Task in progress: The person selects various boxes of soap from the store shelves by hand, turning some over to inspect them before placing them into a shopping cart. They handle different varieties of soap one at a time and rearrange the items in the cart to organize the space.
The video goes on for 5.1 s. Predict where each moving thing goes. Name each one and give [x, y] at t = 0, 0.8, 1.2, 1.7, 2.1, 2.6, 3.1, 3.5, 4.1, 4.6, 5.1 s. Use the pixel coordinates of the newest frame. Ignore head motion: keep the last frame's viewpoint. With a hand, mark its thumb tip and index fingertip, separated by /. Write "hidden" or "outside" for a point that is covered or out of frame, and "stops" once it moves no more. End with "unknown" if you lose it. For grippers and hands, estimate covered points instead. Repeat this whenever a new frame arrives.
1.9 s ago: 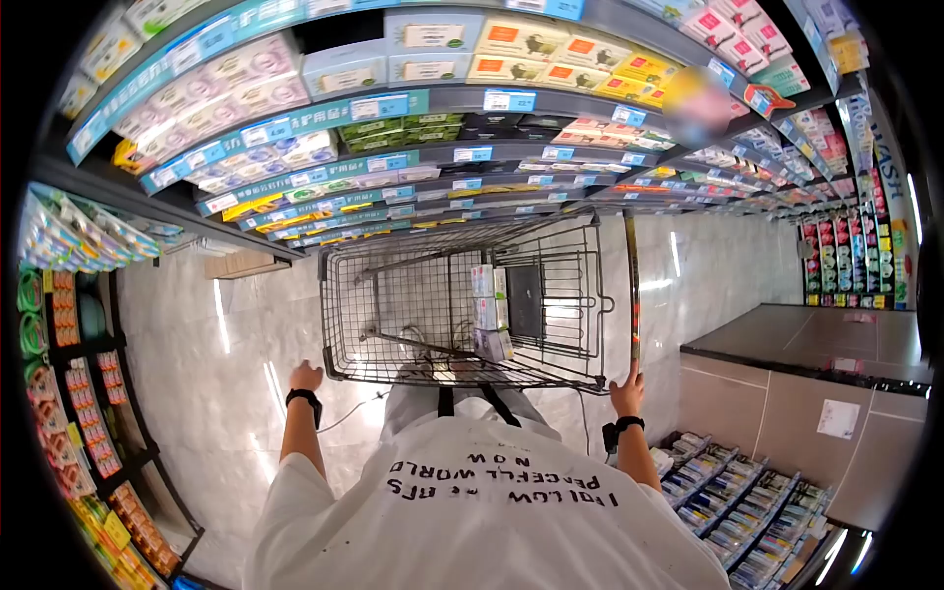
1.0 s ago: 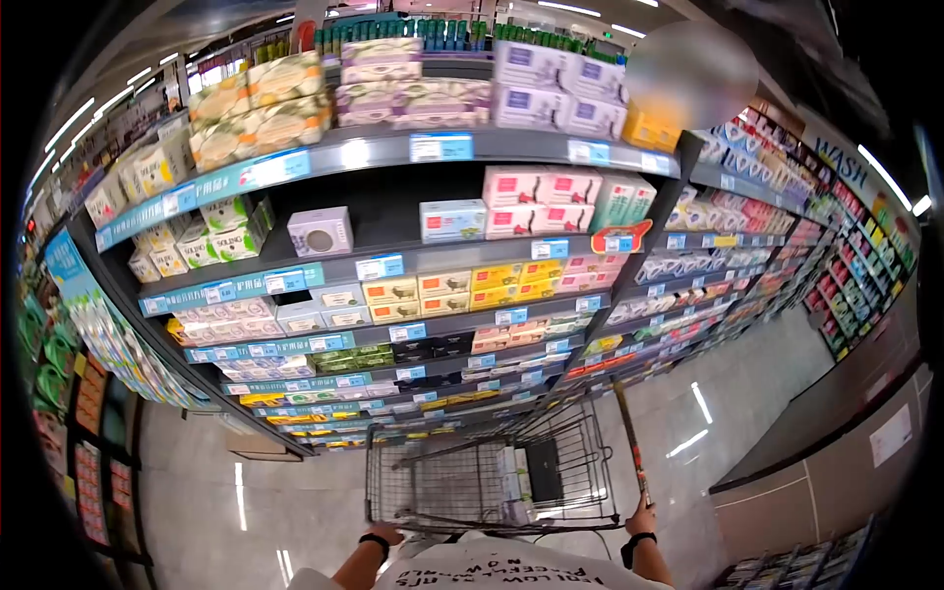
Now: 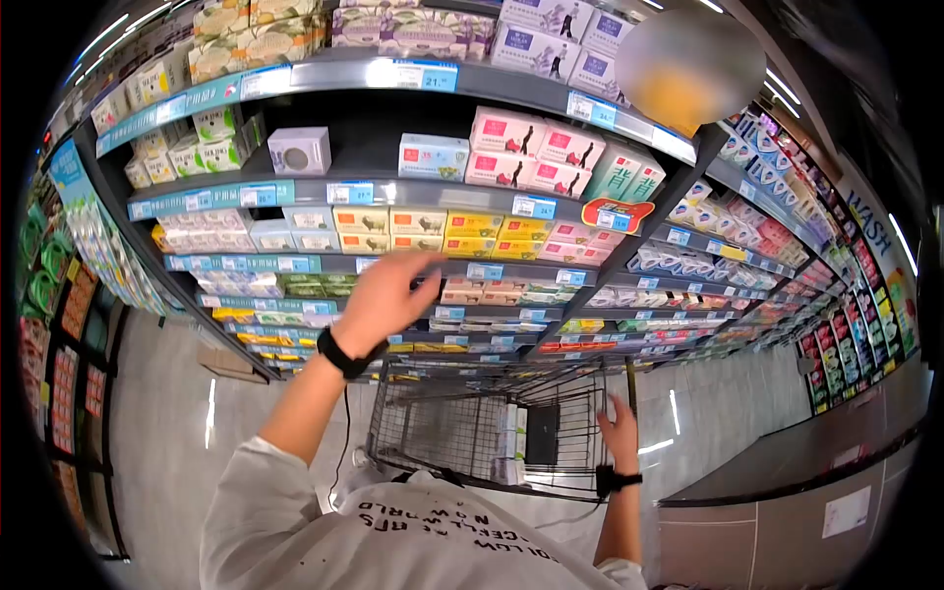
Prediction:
pink and white soap box: [506, 131] [498, 154] [517, 374] [512, 448] [508, 462] stops
pink and white soap box: [499, 170] [499, 170] [499, 170] [499, 170] [499, 170] [499, 170] [499, 170] [504, 166] [529, 324] [525, 440] [509, 455]
left hand: [435, 277]/[441, 254] [467, 159]/[476, 131] [512, 376]/[512, 346] [512, 451]/[506, 444] [502, 468]/[499, 458] [470, 392]/[471, 394] [455, 218]/[466, 200] [480, 157]/[479, 139] [502, 310]/[516, 292] [521, 433]/[515, 432] [519, 450]/[515, 457]
right hand: [601, 412]/[611, 394] [504, 176]/[506, 132] [522, 390]/[531, 383] [510, 453]/[511, 453] [503, 470]/[504, 473] [511, 460]/[514, 460] [531, 227]/[534, 210] [511, 220]/[522, 195] [548, 342]/[565, 303] [518, 438]/[526, 442] [513, 463]/[514, 468]

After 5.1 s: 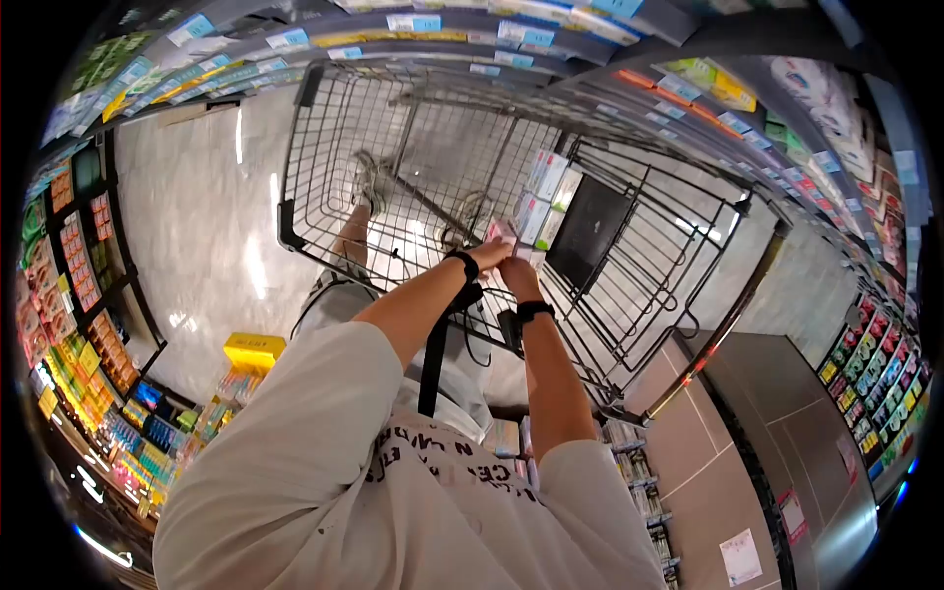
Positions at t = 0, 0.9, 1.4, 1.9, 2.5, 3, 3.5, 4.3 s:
pink and white soap box: hidden hidden hidden [495, 424] [515, 191] [513, 209] stops
right hand: [498, 257]/[501, 262] [589, 406]/[617, 385] unknown

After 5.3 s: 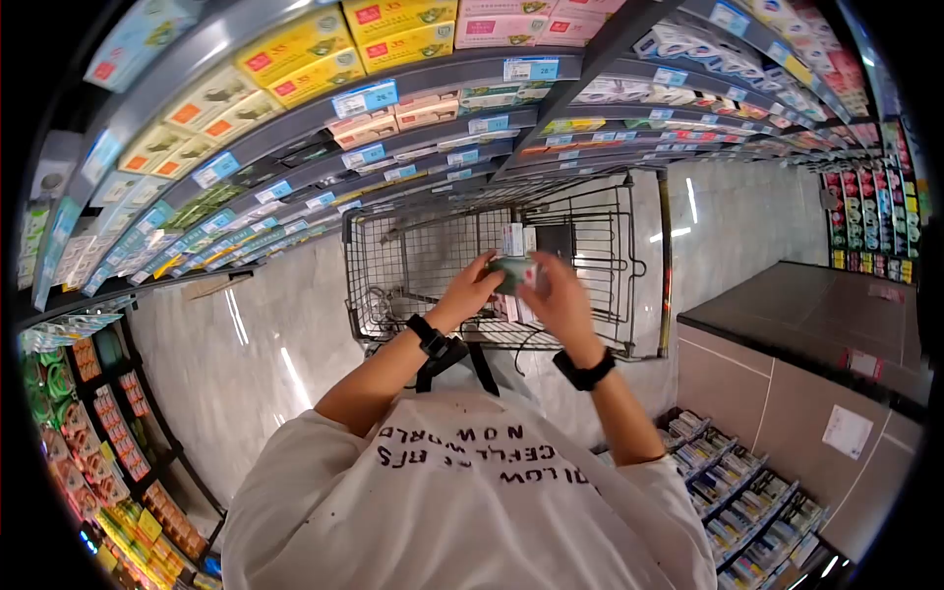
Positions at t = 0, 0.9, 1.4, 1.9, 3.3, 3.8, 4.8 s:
teal and white soap box: [513, 276] [503, 241] [503, 255] [503, 255] hidden hidden hidden
left hand: [500, 268]/[495, 245] [489, 230]/[493, 244] [433, 195]/[451, 189] outside [495, 232]/[492, 227] [494, 224]/[496, 232] [384, 127]/[411, 70]
right hand: [525, 285]/[534, 253] [510, 249]/[514, 239] [617, 171]/[619, 153] unknown

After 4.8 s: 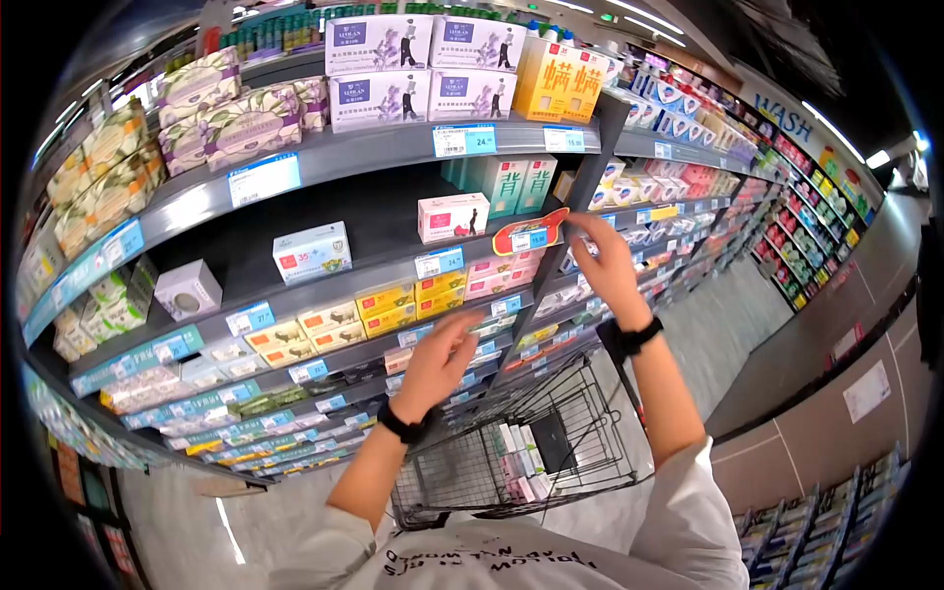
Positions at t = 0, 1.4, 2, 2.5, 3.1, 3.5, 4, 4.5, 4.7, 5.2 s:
teal and white soap box: [537, 184] [533, 418] [511, 411] stops
teal and white soap box: hidden hidden hidden hidden hidden [501, 193] [518, 180] [522, 177] [565, 223] [544, 421]
left hand: [474, 337]/[479, 315] [517, 424]/[507, 418] [497, 410]/[495, 415] [504, 412]/[500, 418] [507, 408]/[503, 416] [471, 415]/[473, 415] [530, 284]/[528, 262] [548, 219]/[530, 187] [578, 276]/[575, 232] [537, 423]/[532, 411]
right hand: [577, 240]/[570, 217] [540, 414]/[548, 417] [513, 403]/[521, 408] [518, 406]/[527, 407] [513, 417]/[518, 419] [560, 395]/[558, 389] [549, 184]/[543, 154] [560, 188]/[565, 164] [626, 262]/[644, 236] [561, 406]/[568, 407]

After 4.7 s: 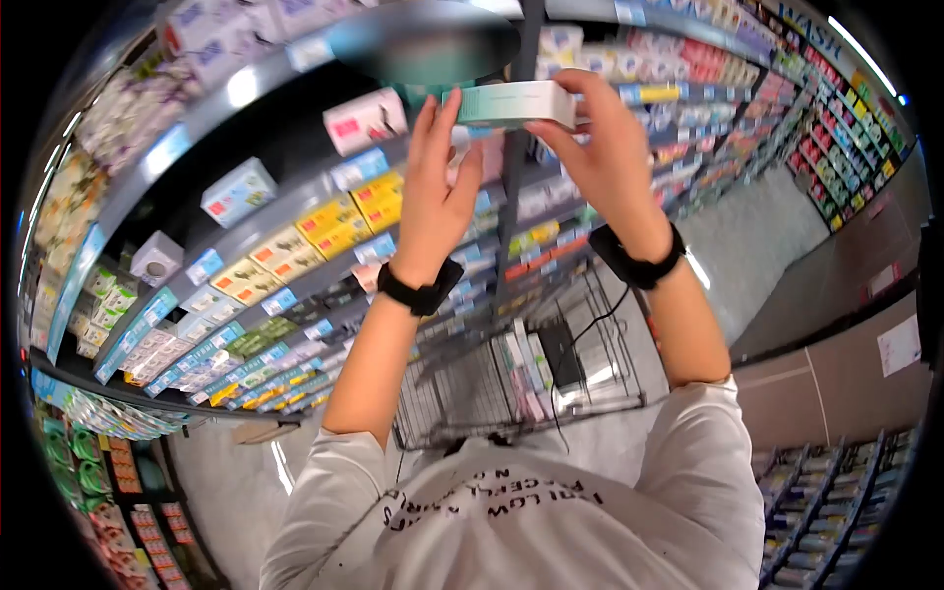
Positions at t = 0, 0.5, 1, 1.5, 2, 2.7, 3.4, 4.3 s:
wire shopping cart: [513, 372] [513, 372] [513, 372] [513, 372] [513, 372] [512, 369] [522, 372] [586, 337]
teal and white soap box: [515, 105] [546, 334] [526, 327] [521, 334] [613, 271] stops
left hand: [478, 154]/[462, 101] [535, 334]/[531, 321] [519, 333]/[504, 321] [511, 339]/[500, 339] [456, 359]/[455, 355] [416, 440]/[393, 431] [489, 444]/[474, 449] [571, 411]/[555, 408]
right hand: [538, 126]/[557, 89] [559, 315]/[569, 316] [529, 317]/[538, 316] [529, 326]/[532, 315] [577, 353]/[576, 348] [655, 407]/[664, 394] [665, 359]/[672, 358] [708, 311]/[712, 309]

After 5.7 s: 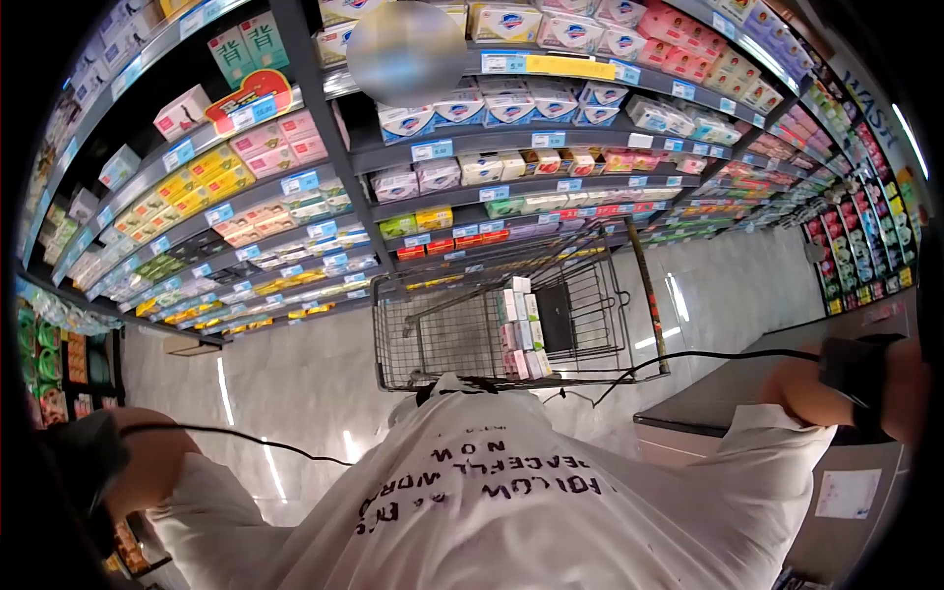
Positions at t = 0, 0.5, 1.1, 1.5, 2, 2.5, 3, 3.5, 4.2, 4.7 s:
yellow and white Safeguard soap box: [351, 2] [351, 2] [351, 2] [354, 0] [448, 177] [502, 336] [501, 357] [495, 357] hidden hidden
left hand: outside/[281, 562] [186, 485]/[197, 409] [141, 108]/[181, 68] [346, 75]/[352, 54] [452, 188]/[434, 166] [507, 331]/[491, 333] [502, 366]/[499, 368] [483, 354]/[481, 354] [332, 153]/[327, 123] [309, 102]/[291, 73]

